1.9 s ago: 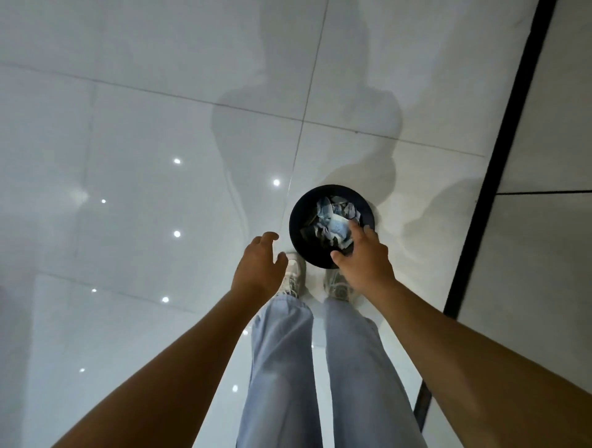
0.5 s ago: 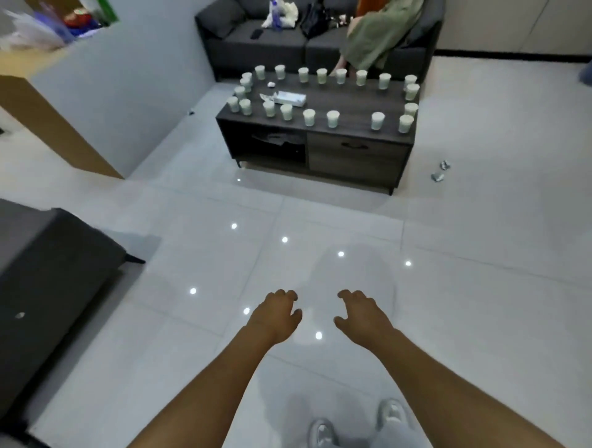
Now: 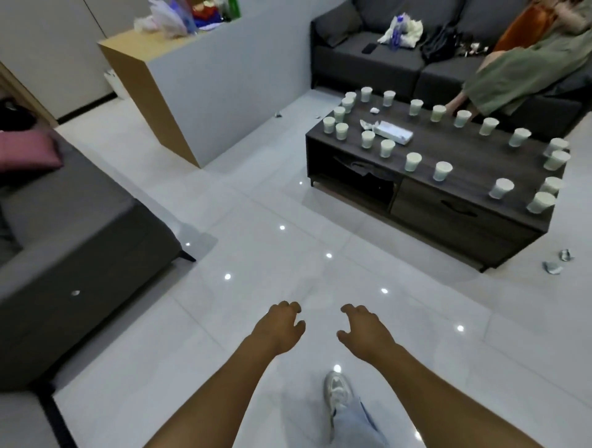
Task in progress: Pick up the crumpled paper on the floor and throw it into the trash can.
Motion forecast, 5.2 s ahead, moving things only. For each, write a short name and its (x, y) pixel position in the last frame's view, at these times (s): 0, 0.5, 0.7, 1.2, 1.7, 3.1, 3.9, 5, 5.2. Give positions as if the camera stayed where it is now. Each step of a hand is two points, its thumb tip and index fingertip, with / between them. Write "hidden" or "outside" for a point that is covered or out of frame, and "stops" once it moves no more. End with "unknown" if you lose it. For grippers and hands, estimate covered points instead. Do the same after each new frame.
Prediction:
green and white paper cup: (278, 115) (278, 115) (278, 115) (278, 115) (278, 115) (278, 115) (278, 115) (289, 97) (294, 89)
left hand: (304, 318)/(299, 305) (258, 208)/(256, 206) (237, 175)/(237, 175) (233, 114)/(232, 117) (237, 76)/(237, 80) (274, 48)/(274, 52) (275, 105)/(274, 106) (288, 94)/(289, 96) (295, 85)/(295, 87)
right hand: (338, 330)/(343, 308) (288, 209)/(292, 200) (265, 177)/(271, 171) (256, 121)/(261, 119) (258, 80)/(263, 80) (287, 45)/(291, 46) (283, 103)/(285, 102) (286, 94)/(292, 93) (291, 86)/(298, 85)

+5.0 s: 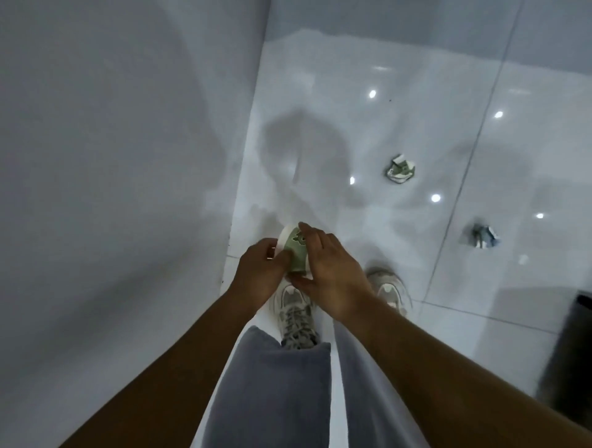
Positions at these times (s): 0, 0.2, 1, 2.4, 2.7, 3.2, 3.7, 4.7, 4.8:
green and white paper cup: (293, 248) (319, 240) (353, 165) hidden hidden hidden hidden hidden hidden
left hand: (287, 248)/(290, 241) (329, 245)/(321, 230) (358, 169)/(350, 154) unknown
right hand: (286, 273)/(299, 221) (310, 269)/(333, 208) (420, 186)/(437, 151) unknown

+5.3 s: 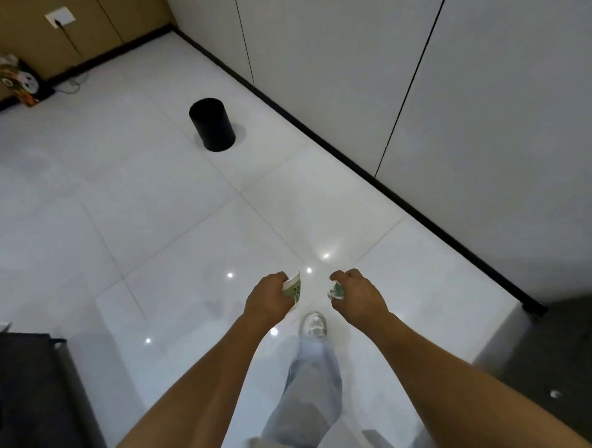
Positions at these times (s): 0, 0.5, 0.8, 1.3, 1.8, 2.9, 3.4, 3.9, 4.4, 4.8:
green and white paper cup: (292, 288) (258, 153) (236, 102) (195, 51) (170, 29) (189, 92) (193, 88) hidden hidden hidden
crumpled green and white paper: (336, 292) (293, 151) (265, 92) (220, 47) (189, 22) (195, 86) (191, 86) hidden hidden hidden
left hand: (287, 296)/(285, 294) (256, 161)/(254, 159) (235, 108)/(235, 107) (197, 57)/(194, 57) (171, 34)/(170, 35) (192, 94)/(190, 95) (190, 88)/(186, 93) (159, 64)/(155, 71) (142, 57)/(140, 70) (143, 93)/(148, 108)
right hand: (334, 297)/(331, 275) (294, 158)/(289, 147) (264, 97)/(261, 91) (221, 52)/(216, 49) (190, 27)/(187, 27) (203, 93)/(197, 92) (204, 85)/(201, 86) (171, 61)/(162, 63) (144, 52)/(131, 59) (138, 83)/(122, 94)

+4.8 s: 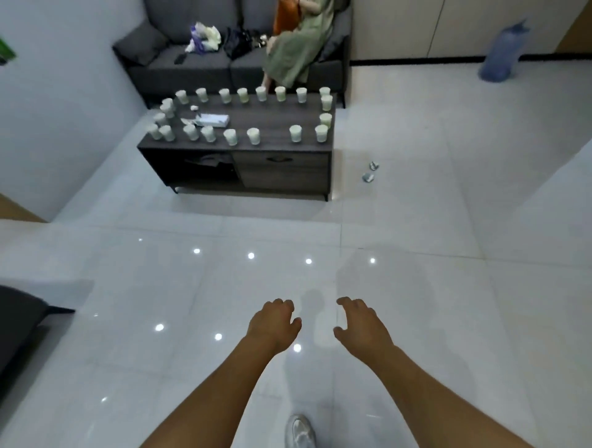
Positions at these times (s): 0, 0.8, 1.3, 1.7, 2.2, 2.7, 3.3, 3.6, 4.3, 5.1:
flattened blue and white paper cup: (368, 177) (368, 177) (368, 177) (368, 177) (368, 177) (368, 177) (368, 177) (365, 178) (362, 160) (374, 134)
crumpled blue and white paper: (374, 166) (374, 166) (374, 166) (374, 166) (374, 166) (374, 166) (374, 166) (374, 166) (374, 166) (386, 138)
left hand: (299, 313)/(289, 308) (324, 215)/(316, 214) (380, 170)/(374, 172) (387, 129)/(381, 133) (391, 96)/(386, 101) (382, 107)/(377, 110) (362, 167)/(359, 168) (362, 171)/(360, 172) (362, 160)/(361, 159) (375, 133)/(373, 134)
right hand: (335, 325)/(338, 297) (351, 225)/(351, 210) (406, 179)/(406, 171) (409, 130)/(408, 126) (413, 97)/(411, 96) (397, 107)/(396, 107) (368, 172)/(369, 168) (367, 180)/(367, 174) (373, 165)/(375, 158) (385, 138)/(385, 132)

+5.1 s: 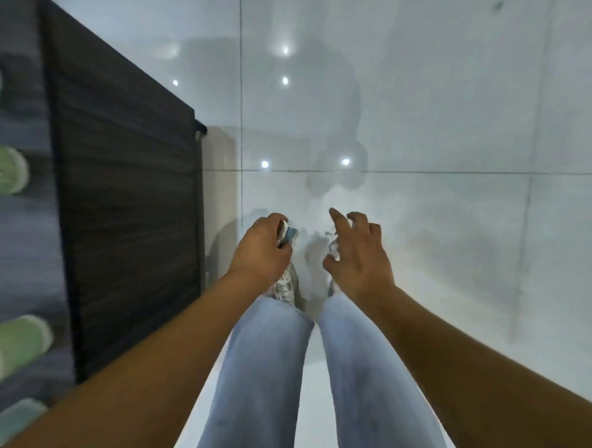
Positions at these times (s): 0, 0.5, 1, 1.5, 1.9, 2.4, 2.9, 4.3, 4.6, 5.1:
flattened blue and white paper cup: (288, 235) hidden hidden hidden hidden hidden outside hidden hidden hidden
crumpled blue and white paper: (333, 247) hidden hidden hidden hidden hidden outside outside outside hidden

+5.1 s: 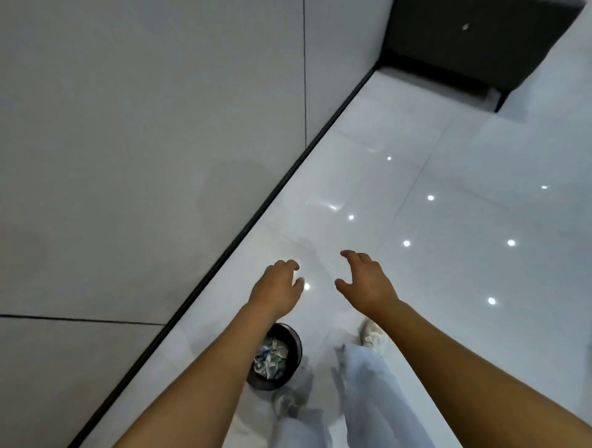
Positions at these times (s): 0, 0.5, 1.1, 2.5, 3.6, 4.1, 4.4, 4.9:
left hand: (301, 274)/(296, 263) (477, 168)/(462, 162) (587, 76)/(576, 76) outside outside outside outside outside
right hand: (337, 278)/(343, 249) (517, 188)/(525, 165) outside outside outside outside outside outside

